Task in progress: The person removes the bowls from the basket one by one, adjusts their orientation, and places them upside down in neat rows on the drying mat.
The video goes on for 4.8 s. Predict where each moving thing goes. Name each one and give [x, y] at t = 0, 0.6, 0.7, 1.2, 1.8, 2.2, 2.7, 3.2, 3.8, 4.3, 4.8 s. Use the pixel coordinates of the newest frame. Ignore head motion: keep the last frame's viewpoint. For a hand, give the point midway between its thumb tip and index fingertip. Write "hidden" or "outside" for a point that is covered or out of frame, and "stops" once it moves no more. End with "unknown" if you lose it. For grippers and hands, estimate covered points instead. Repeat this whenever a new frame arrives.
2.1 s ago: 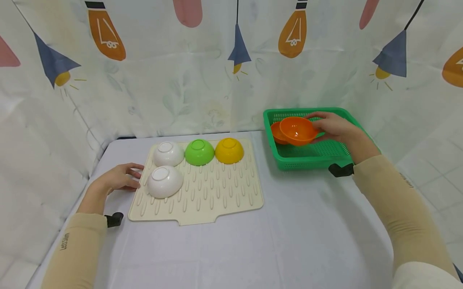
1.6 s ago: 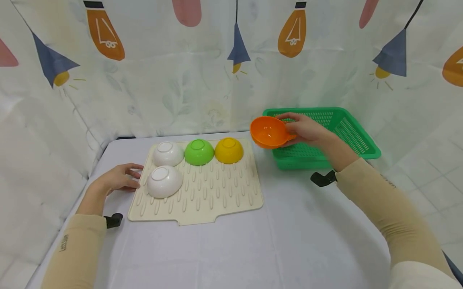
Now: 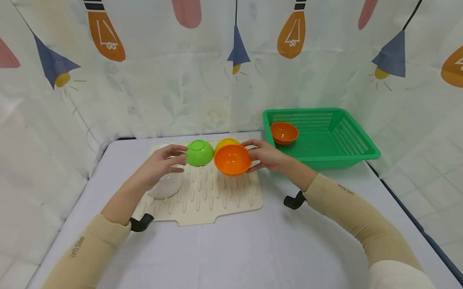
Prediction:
orange plastic bowl: [233, 160] [232, 162] [232, 162] [233, 161] [229, 163] [228, 164] [231, 170] [231, 170] [228, 170] [222, 171] [211, 172]
left hand: [177, 153] [210, 156] [210, 157] [209, 157] [207, 158] [214, 170] [217, 180] [220, 179] [220, 175] [213, 176] [200, 177]
right hand: [235, 151] [235, 153] [235, 153] [235, 153] [234, 150] [233, 151] [232, 156] [231, 157] [230, 159] [224, 168] [209, 170]

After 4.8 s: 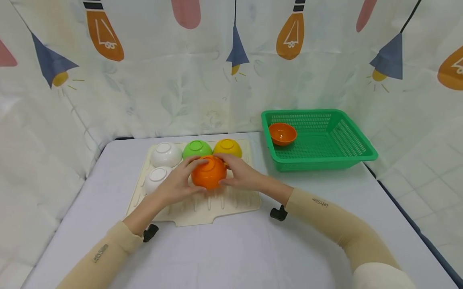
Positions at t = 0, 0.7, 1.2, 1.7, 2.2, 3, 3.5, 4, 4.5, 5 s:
orange plastic bowl: [209, 173] [198, 179] stops
orange plastic bowl: [283, 134] [283, 134] [283, 134] [283, 134] [283, 134] [283, 134] [283, 134] [283, 134] [286, 130] [284, 113]
left hand: [199, 177] [186, 181] [185, 180] [153, 157] [132, 166] [130, 172] stops
right hand: [207, 170] [196, 179] [196, 176] [212, 177] [237, 150] [279, 111] [292, 118] [287, 129] [293, 124] [289, 109]

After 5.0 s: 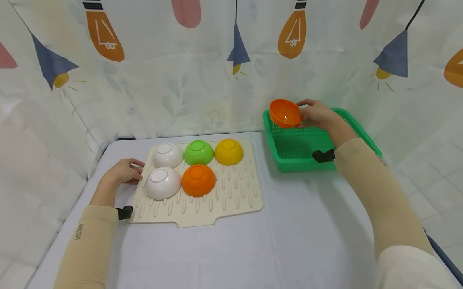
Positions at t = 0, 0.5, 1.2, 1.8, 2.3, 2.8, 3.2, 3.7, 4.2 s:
orange plastic bowl: [286, 113] [259, 129] [240, 155] [238, 158] [236, 162] [236, 161] [235, 162] [234, 160] [237, 163]
left hand: [132, 173] [133, 172] [131, 164] [171, 148] [210, 156] [213, 154] [212, 153] [215, 156] [224, 175]
right hand: [291, 108] [263, 123] [243, 148] [243, 151] [240, 154] stops

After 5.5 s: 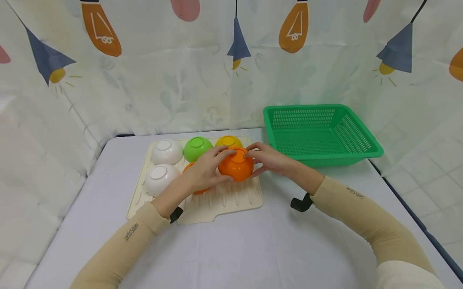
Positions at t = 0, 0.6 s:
right hand: [237, 154] [235, 165]

